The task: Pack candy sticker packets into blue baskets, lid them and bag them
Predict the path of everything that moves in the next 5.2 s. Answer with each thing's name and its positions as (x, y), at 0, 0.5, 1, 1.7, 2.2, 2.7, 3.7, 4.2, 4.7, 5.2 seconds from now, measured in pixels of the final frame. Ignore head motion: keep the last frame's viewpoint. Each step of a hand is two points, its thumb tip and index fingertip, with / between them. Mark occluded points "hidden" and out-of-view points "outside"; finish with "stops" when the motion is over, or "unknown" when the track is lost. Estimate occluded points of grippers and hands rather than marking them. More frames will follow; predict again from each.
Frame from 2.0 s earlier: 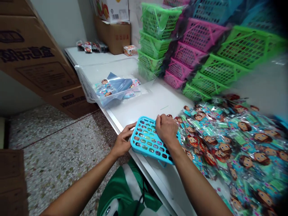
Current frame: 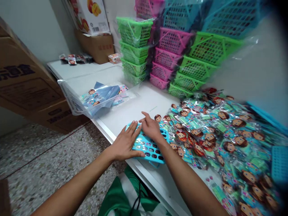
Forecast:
left hand: (143, 154)/(143, 127) (150, 163)/(150, 131) (146, 160)/(145, 136) (144, 147)/(138, 129) (148, 152)/(144, 126) (133, 130)/(130, 122) (128, 130)/(130, 125) (128, 133)/(129, 126) (145, 142)/(143, 123) (153, 163)/(157, 137)
right hand: (143, 121)/(143, 112) (148, 117)/(144, 117) (138, 122)/(140, 126) (140, 120)/(141, 118) (141, 121)/(146, 112) (138, 123)/(139, 118) (131, 122)/(137, 128) (131, 124)/(136, 127) (133, 124)/(136, 126) (155, 107)/(151, 106)

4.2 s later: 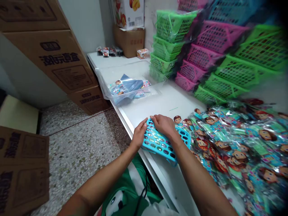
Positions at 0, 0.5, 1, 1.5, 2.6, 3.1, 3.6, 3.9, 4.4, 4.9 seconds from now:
blue lidded basket of candy packets: (165, 141) (169, 141) (170, 142) (171, 139) (163, 139) (163, 140) (163, 142) (163, 142) (166, 145) (165, 144)
left hand: (147, 124)/(148, 118) (164, 136)/(166, 117) (168, 158)/(177, 135) (168, 155)/(176, 134) (150, 123)/(151, 122) (146, 120)/(149, 120) (141, 133)/(147, 127) (145, 136)/(145, 127) (148, 139)/(148, 128) (148, 139)/(148, 128)
right hand: (152, 117)/(155, 121) (153, 118)/(155, 121) (179, 105)/(175, 104) (188, 131)/(182, 136) (178, 137)/(178, 126) (155, 126)/(153, 119) (155, 127)/(154, 119) (153, 131)/(154, 120) (152, 121)/(158, 127) (151, 122)/(153, 127)

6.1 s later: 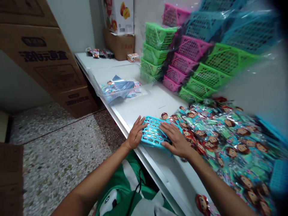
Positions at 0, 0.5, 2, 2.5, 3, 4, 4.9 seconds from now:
blue lidded basket of candy packets: (160, 133) (162, 135) (168, 137) (164, 134) (166, 126) (167, 142) hidden
left hand: (143, 132)/(149, 124) (145, 134)/(151, 127) (161, 139)/(158, 125) (152, 127)/(154, 128) (159, 124)/(156, 128) (164, 125)/(169, 118) unknown
right hand: (161, 144)/(159, 128) (168, 151)/(172, 137) (171, 117)/(173, 124) (169, 119)/(166, 122) (167, 119)/(165, 123) (180, 124)/(178, 131) (203, 158)/(195, 161)

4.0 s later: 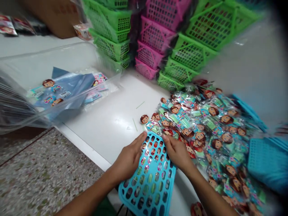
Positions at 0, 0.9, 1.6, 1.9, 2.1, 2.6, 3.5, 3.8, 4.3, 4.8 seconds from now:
blue lidded basket of candy packets: (150, 177) hidden (171, 185) (177, 188) (172, 181) (171, 181) (168, 179) (164, 177) (159, 180) (156, 182)
right hand: (164, 136)/(162, 143) (200, 194)/(189, 191) outside/(176, 205) (189, 213)/(180, 202) (188, 189)/(183, 175) (184, 181)/(176, 167) (177, 145)/(170, 142) (171, 141)/(164, 138) (165, 143)/(158, 135) (152, 143)/(152, 134)

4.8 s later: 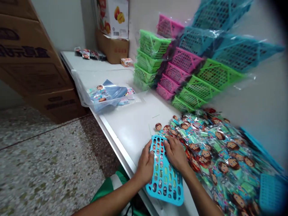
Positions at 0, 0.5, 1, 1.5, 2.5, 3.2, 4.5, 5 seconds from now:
blue lidded basket of candy packets: (165, 170) (159, 167) (158, 169) (158, 169) (158, 168) (159, 167) (161, 172) (168, 178)
left hand: (153, 151)/(151, 140) (146, 144)/(152, 136) (143, 155)/(148, 152) (145, 159)/(149, 157) (148, 159)/(159, 142) (150, 158)/(158, 140) (147, 176)/(150, 164) (149, 178)/(157, 174)
right hand: (165, 141)/(165, 136) (148, 156)/(160, 141) (150, 162)/(157, 143) (150, 163)/(156, 144) (151, 162)/(155, 143) (151, 162)/(155, 143) (162, 198)/(160, 173) (159, 194)/(156, 180)

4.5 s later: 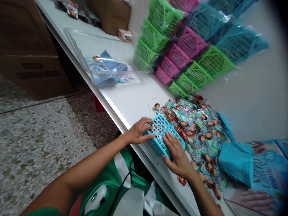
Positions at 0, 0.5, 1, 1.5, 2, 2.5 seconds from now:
blue lidded basket of candy packets: (164, 136) (170, 140) (170, 141) (170, 145) stops
left hand: (154, 138)/(156, 130) (155, 140)/(161, 137) (155, 143)/(162, 138) (156, 144)/(164, 141) (157, 149)/(163, 136) (158, 149)/(161, 139)
right hand: (163, 154)/(163, 137) (161, 152)/(159, 142) (163, 153)/(162, 144) (165, 154)/(163, 144) (164, 155)/(164, 144) (163, 152)/(161, 144)

